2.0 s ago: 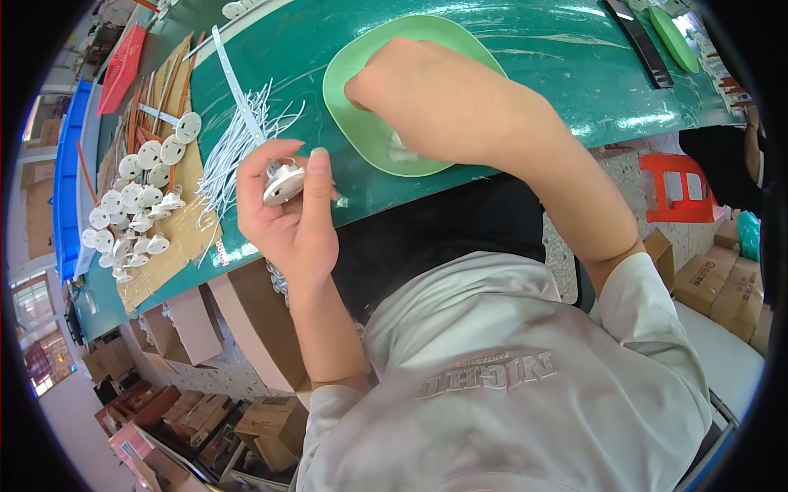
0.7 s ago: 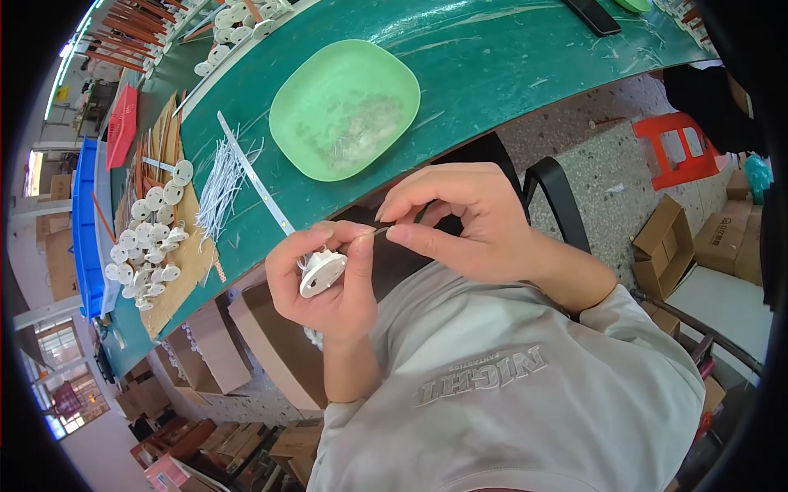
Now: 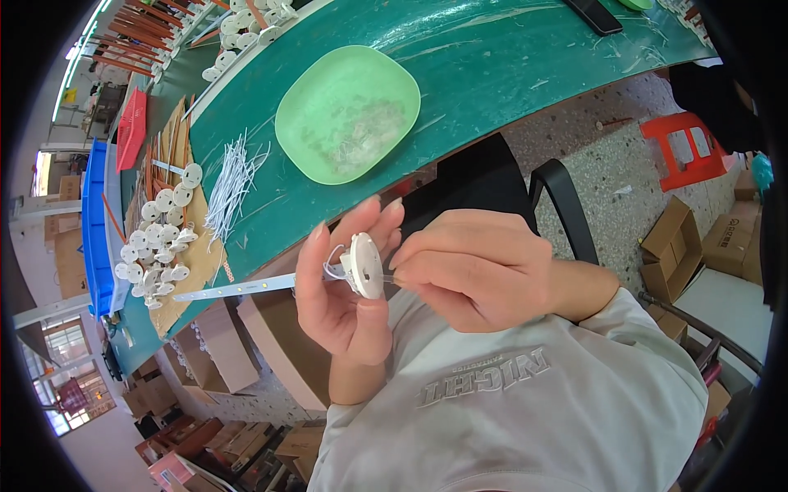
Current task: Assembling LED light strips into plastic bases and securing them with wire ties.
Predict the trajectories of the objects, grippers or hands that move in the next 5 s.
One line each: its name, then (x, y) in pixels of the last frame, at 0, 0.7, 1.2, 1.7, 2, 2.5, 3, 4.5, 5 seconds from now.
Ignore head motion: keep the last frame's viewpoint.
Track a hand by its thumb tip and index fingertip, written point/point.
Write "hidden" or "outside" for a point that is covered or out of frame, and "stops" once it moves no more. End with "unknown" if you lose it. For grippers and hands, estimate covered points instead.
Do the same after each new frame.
LED strip with round white base: (281, 283) (271, 299) hidden hidden hidden hidden hidden hidden hidden
LED strip with round white base: hidden hidden (244, 15) (244, 15) (236, 8) (243, 41) (342, 196) (173, 157) (180, 160)
left hand: (368, 315)/(301, 216) (412, 310)/(354, 249) (115, 258)/(109, 241) (126, 165)/(114, 170) (279, 41)/(258, 38) (290, 86)/(283, 81) (414, 314)/(418, 278) (255, 183)/(255, 153) (272, 182)/(262, 153)
right hand: (407, 269)/(409, 264) (417, 265)/(406, 260) (447, 59)/(451, 54) (445, 78)/(461, 73) (446, 71)/(460, 71) (434, 104)/(452, 92) (431, 301)/(428, 305) (375, 95)/(360, 94) (372, 96)/(362, 95)

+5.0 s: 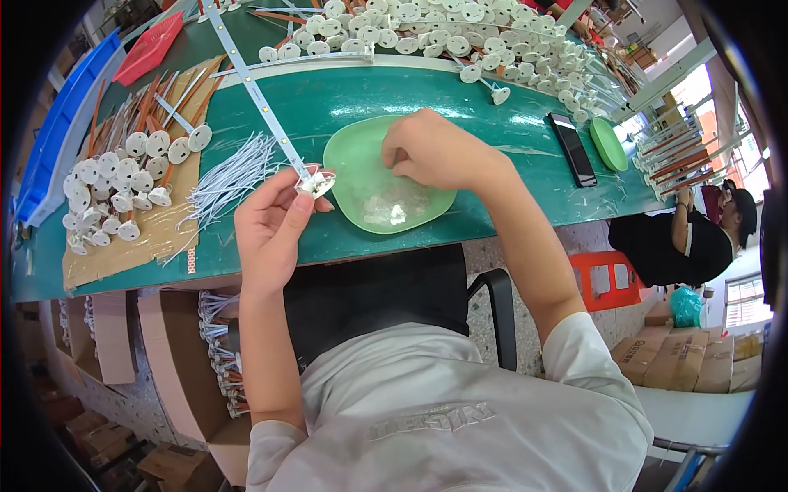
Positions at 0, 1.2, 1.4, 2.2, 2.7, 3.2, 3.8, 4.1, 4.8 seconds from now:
LED strip with round white base: (271, 119) (280, 121) (278, 119) (423, 251) (471, 254) (462, 262) (493, 304) (495, 297) (514, 305)
small clear plastic tab: hidden hidden hidden (367, 300) (389, 323) (383, 330) (427, 321) (427, 308) hidden
left hand: (305, 197)/(308, 164) (319, 199)/(320, 167) (319, 198)/(318, 167) (296, 264)/(342, 215) (293, 278)/(370, 228) (287, 273)/(375, 237) (372, 351)/(375, 248) (385, 344)/(375, 246) (410, 343)/(388, 256)
right hand: (404, 168)/(395, 162) (417, 157)/(393, 145) (415, 160)/(393, 149) (369, 300)/(379, 291) (393, 320)/(406, 315) (397, 333)/(403, 316) (428, 314)/(451, 314) (431, 308)/(449, 305) (439, 304)/(451, 300)

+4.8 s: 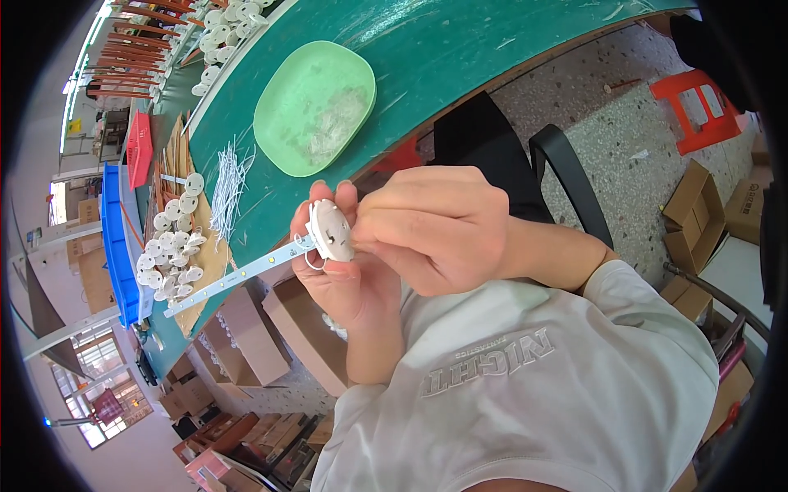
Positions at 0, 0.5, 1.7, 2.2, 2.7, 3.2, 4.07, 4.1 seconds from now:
LED strip with round white base: (268, 262) (168, 254) hidden hidden hidden hidden hidden hidden
LED strip with round white base: hidden hidden (214, 92) (190, 152) (230, 158) (228, 165) (218, 158) (218, 159)
left hand: (338, 290)/(297, 209) (240, 232)/(219, 197) (273, 28)/(259, 36) (171, 171)/(180, 136) (234, 221)/(234, 188) (254, 212)/(246, 188) (279, 159)/(247, 140) (278, 161)/(247, 142)
right hand: (372, 230)/(364, 227) (372, 135)/(362, 122) (404, 59)/(403, 46) (402, 53)/(403, 43) (402, 54)/(404, 43) (404, 54)/(406, 44) (357, 103)/(337, 95) (362, 105)/(343, 96)

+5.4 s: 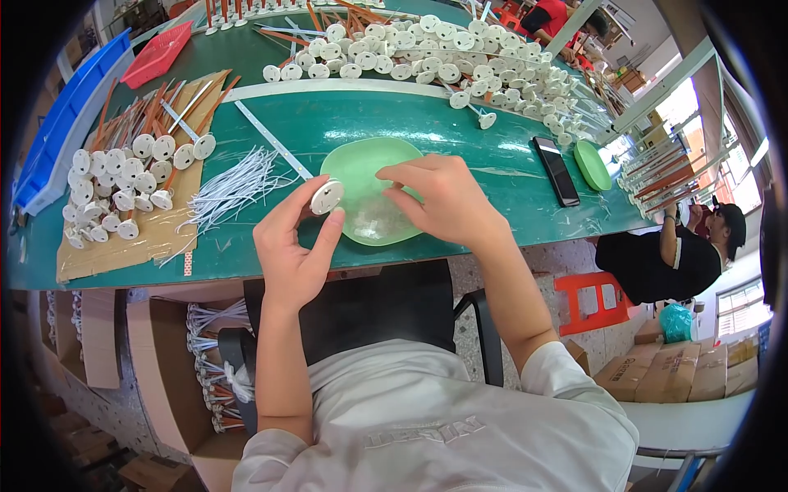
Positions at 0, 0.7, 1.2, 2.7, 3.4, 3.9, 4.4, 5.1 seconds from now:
LED strip with round white base: (289, 157) (290, 157) (324, 192) (417, 258) (412, 287) (382, 264) (167, 68) (112, 103)
small clear plastic tab: hidden hidden (396, 275) (409, 306) (419, 315) hidden hidden hidden
left hand: (339, 211)/(326, 179) (341, 212)/(327, 180) (343, 249)/(330, 211) (386, 311)/(377, 260) (387, 325)/(376, 272) (373, 310)/(362, 270) (170, 179)/(164, 146) (127, 155)/(123, 150)
right hand: (396, 195)/(385, 178) (395, 195)/(384, 187) (407, 271)/(410, 261) (418, 308)/(427, 307) (425, 311)/(437, 309) (402, 307)/(411, 298) (499, 210)/(499, 198) (481, 202)/(486, 190)

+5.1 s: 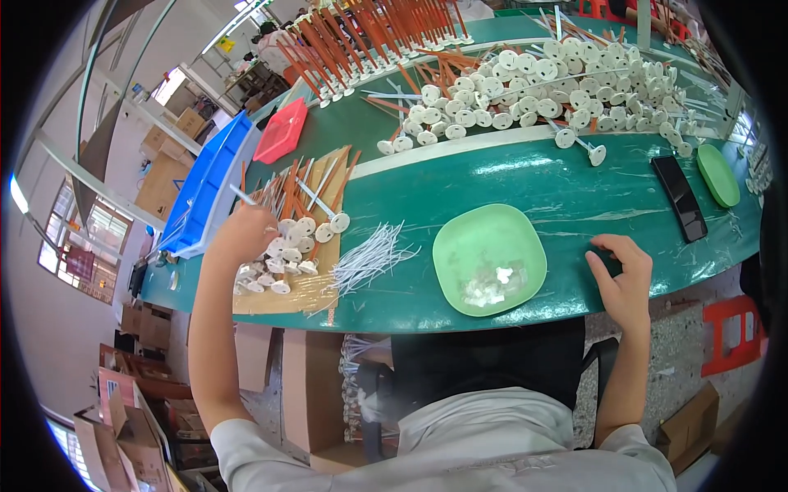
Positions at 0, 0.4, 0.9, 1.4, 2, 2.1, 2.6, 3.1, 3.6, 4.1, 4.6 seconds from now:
LED strip with round white base: (246, 199) (267, 226) stops
LED strip with round white base: hidden hidden hidden (398, 160) (479, 301) (474, 299) (465, 299) (496, 303) (460, 297) (409, 236) (415, 235)
left hand: (273, 232)/(268, 228) (324, 170)/(320, 167) (415, 124)/(417, 112) (397, 215)/(388, 203) (500, 373)/(479, 372) (499, 372)/(480, 372) (496, 374)/(482, 367) (494, 382)/(492, 377) (486, 366)/(477, 354) (437, 283)/(427, 262) (432, 283)/(425, 267)
right hand: (595, 255)/(599, 241) (590, 256)/(596, 246) (585, 252)/(592, 248) (586, 266)/(593, 261) (496, 377)/(498, 377) (499, 377)/(497, 377) (502, 385)/(496, 385) (496, 386)/(490, 364) (548, 345)/(547, 345) (579, 232)/(578, 224) (503, 270)/(494, 258)

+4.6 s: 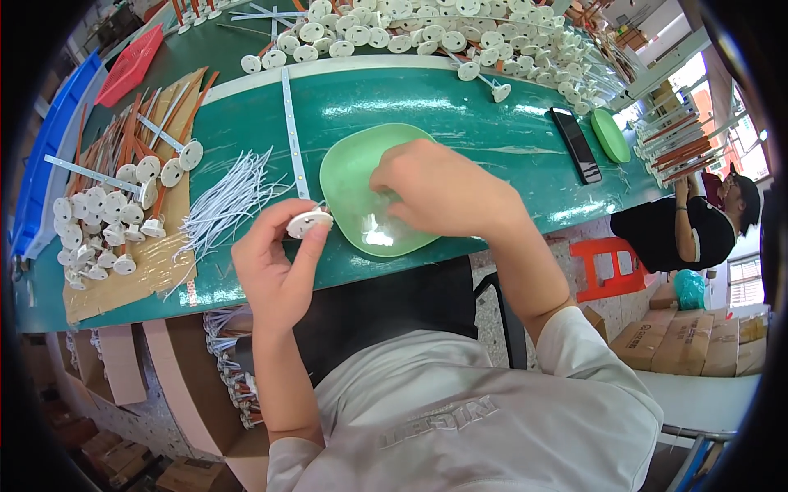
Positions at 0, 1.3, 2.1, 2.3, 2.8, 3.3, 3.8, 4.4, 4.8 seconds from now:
LED strip with round white base: (297, 160) (297, 165) (428, 280) (427, 279) (426, 284) (359, 333) (400, 271) (140, 171) hidden
small clear plastic tab: hidden (416, 201) (453, 357) (454, 356) (458, 352) (454, 350) hidden hidden hidden
left hand: (322, 224)/(311, 203) (329, 216)/(318, 201) (430, 348)/(434, 333) (433, 351)/(430, 338) (435, 355)/(430, 324) (431, 353)/(436, 329) (440, 352)/(434, 310) (144, 168)/(144, 158) (175, 158)/(170, 129)
right hand: (403, 203)/(389, 189) (427, 198)/(419, 195) (456, 354)/(487, 336) (456, 358)/(472, 338) (461, 346)/(474, 344) (465, 341)/(474, 347) (461, 342)/(472, 337) (530, 179)/(532, 176) (508, 181)/(511, 176)

